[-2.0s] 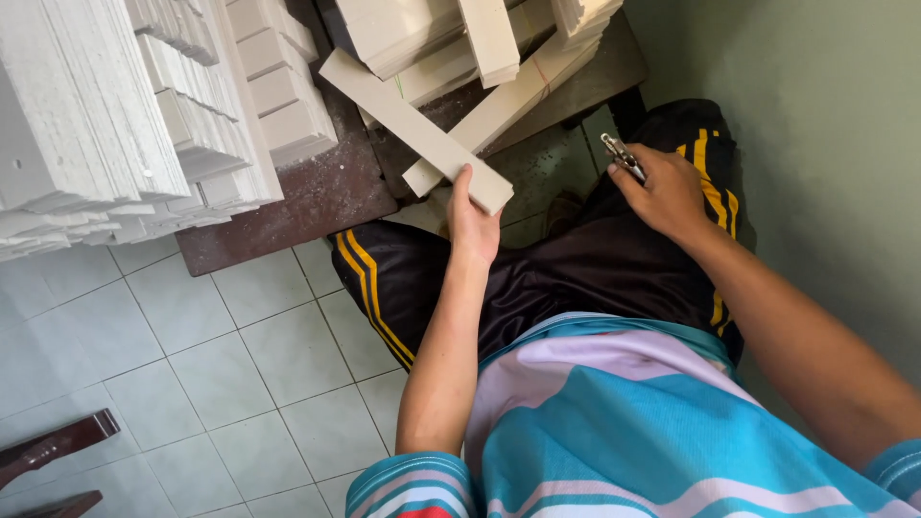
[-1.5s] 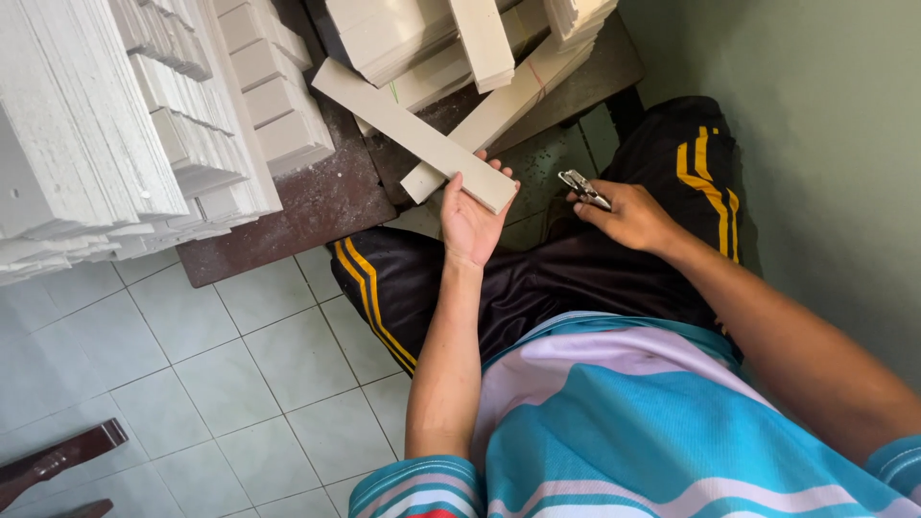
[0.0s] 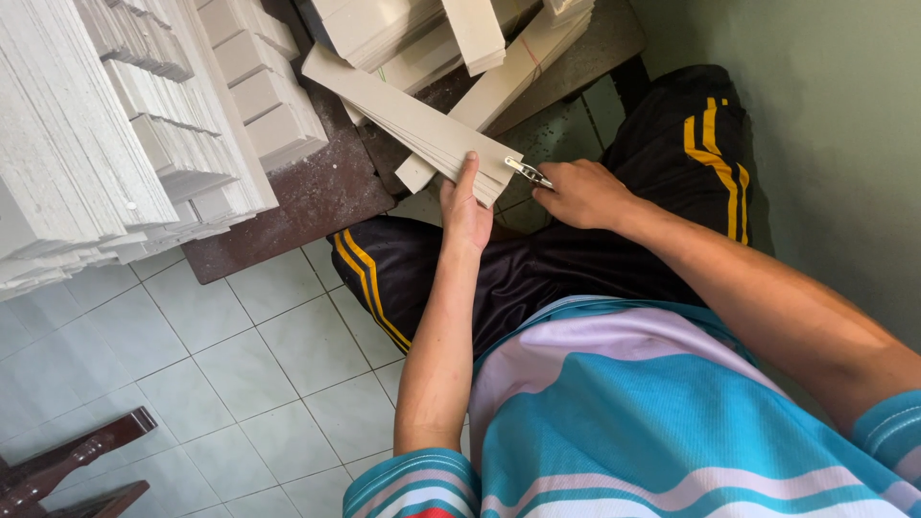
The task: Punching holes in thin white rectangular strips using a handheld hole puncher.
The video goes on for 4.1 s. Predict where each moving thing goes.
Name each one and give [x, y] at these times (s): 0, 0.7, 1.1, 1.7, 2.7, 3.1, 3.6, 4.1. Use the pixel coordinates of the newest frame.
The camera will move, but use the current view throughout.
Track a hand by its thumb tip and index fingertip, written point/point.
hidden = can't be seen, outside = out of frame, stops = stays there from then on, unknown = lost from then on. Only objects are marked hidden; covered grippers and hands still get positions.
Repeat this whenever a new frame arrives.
right hand: [537, 187]/[557, 198] [528, 198]/[537, 201] [536, 193]/[531, 195] [536, 178]/[555, 187] [523, 194]/[532, 202] [532, 199]/[526, 200] [535, 187]/[549, 195] [535, 184]/[560, 197]

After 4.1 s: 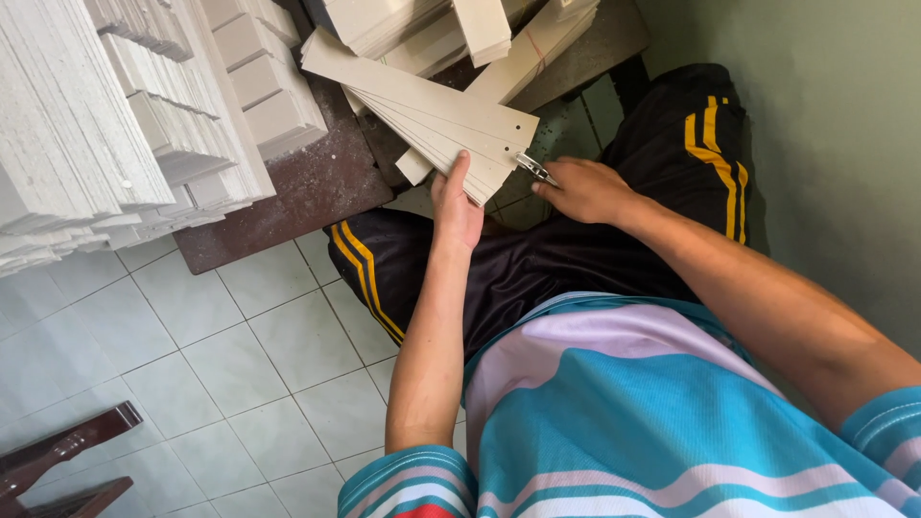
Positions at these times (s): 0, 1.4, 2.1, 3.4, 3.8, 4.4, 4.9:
metal handheld hole puncher: [538, 170] [522, 171] [533, 172] [517, 176] [522, 170] [525, 183] [509, 182]
right hand: [535, 179]/[559, 192] [533, 189]/[536, 187] [529, 184]/[556, 192] [522, 201]/[516, 200] [529, 185]/[547, 184] [522, 194]/[547, 202] [508, 202]/[515, 211]

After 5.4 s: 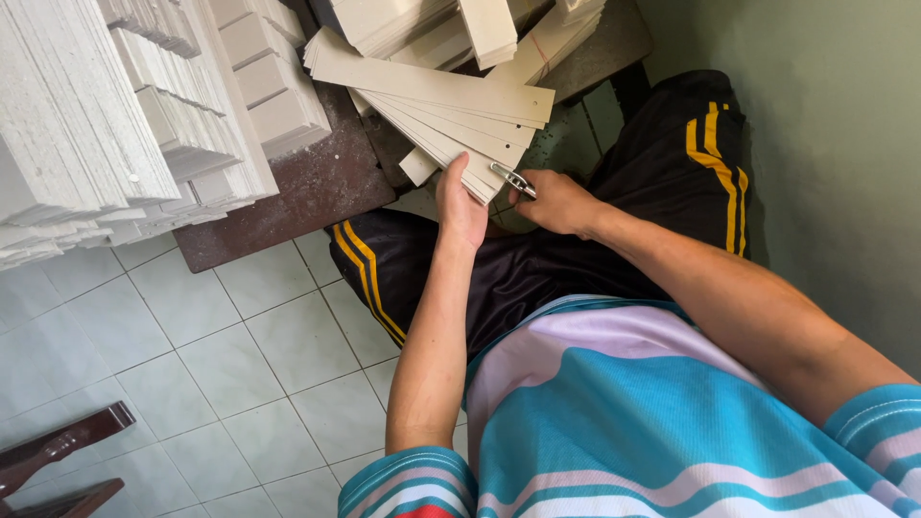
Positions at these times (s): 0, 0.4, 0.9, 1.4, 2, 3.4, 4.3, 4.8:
right hand: [518, 204]/[514, 204] [529, 188]/[546, 186] [529, 186]/[553, 195] [528, 187]/[551, 200] [530, 193]/[543, 205] [522, 195]/[519, 195] [523, 199]/[546, 202] [510, 198]/[522, 207]

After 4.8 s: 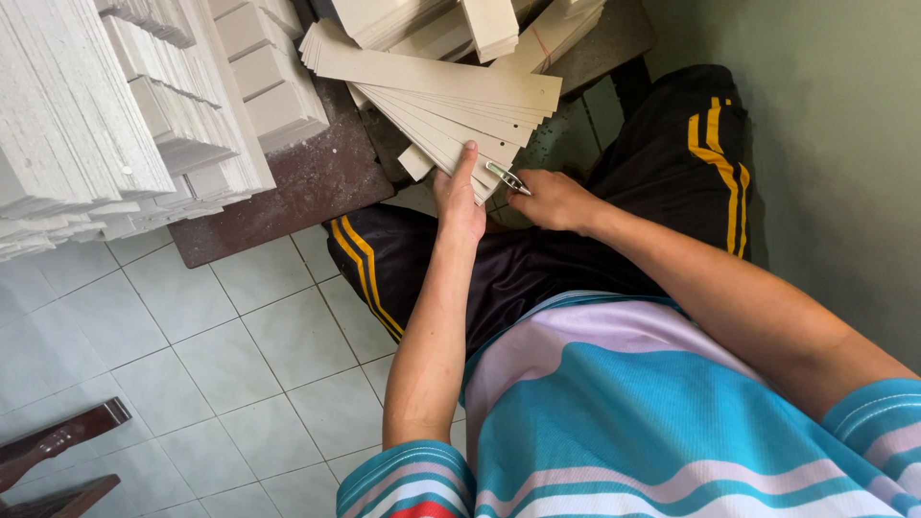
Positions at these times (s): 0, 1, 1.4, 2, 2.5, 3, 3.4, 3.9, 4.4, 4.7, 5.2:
metal handheld hole puncher: [511, 180] [520, 171] [532, 171] [516, 179] [513, 178] [518, 171] [521, 168] [524, 164] [531, 175] [525, 179] [514, 180]
right hand: [510, 195]/[523, 204] [522, 187]/[532, 192] [526, 183]/[551, 193] [514, 187]/[530, 204] [515, 200]/[517, 203] [524, 194]/[516, 194] [531, 185]/[536, 186] [524, 183]/[534, 188] [530, 185]/[552, 196] [521, 196]/[534, 210] [513, 197]/[518, 205]

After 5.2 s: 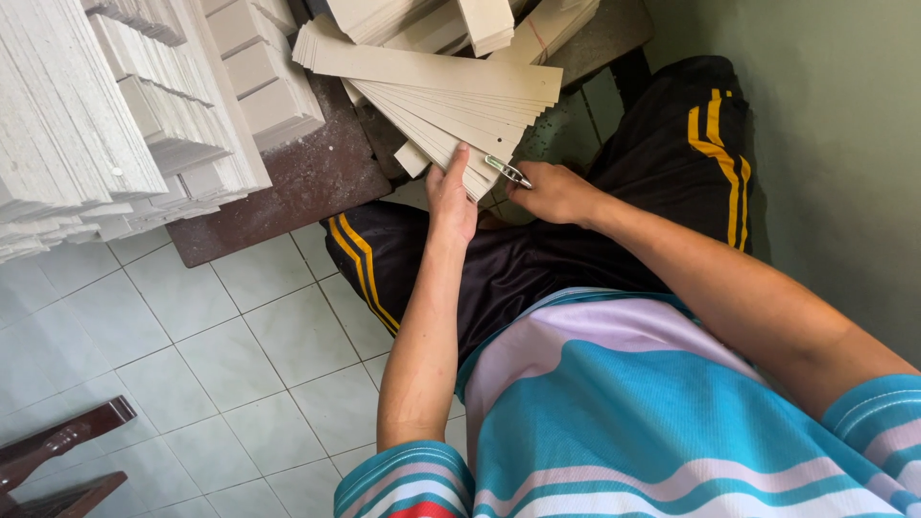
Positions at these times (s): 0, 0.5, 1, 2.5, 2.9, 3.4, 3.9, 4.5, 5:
right hand: [511, 192]/[516, 199] [523, 187]/[519, 189] [519, 180]/[536, 190] [526, 181]/[543, 184] [521, 184]/[534, 191] [524, 179]/[546, 192] [521, 191]/[542, 204] [507, 194]/[525, 205] [507, 203]/[505, 201]

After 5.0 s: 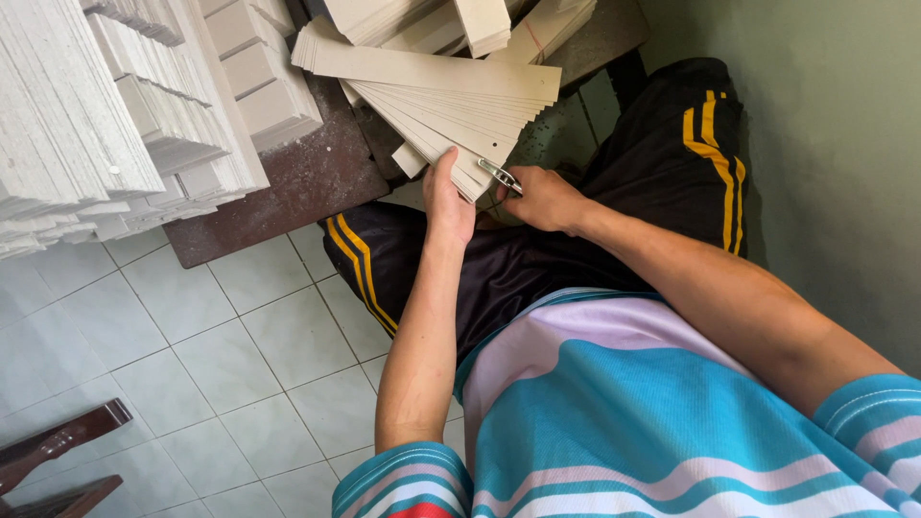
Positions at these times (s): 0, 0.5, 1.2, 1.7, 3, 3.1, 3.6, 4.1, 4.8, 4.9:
metal handheld hole puncher: [504, 177] [511, 168] [516, 178] [501, 181] [524, 169] [522, 172] [505, 180] [505, 177] [511, 168] [511, 168]
right hand: [505, 204]/[502, 201] [515, 188]/[523, 191] [515, 192]/[534, 205] [498, 197]/[505, 204] [522, 184]/[547, 192] [522, 184]/[545, 193] [505, 194]/[521, 206] [504, 201]/[504, 200] [517, 183]/[532, 182] [516, 178]/[526, 179]

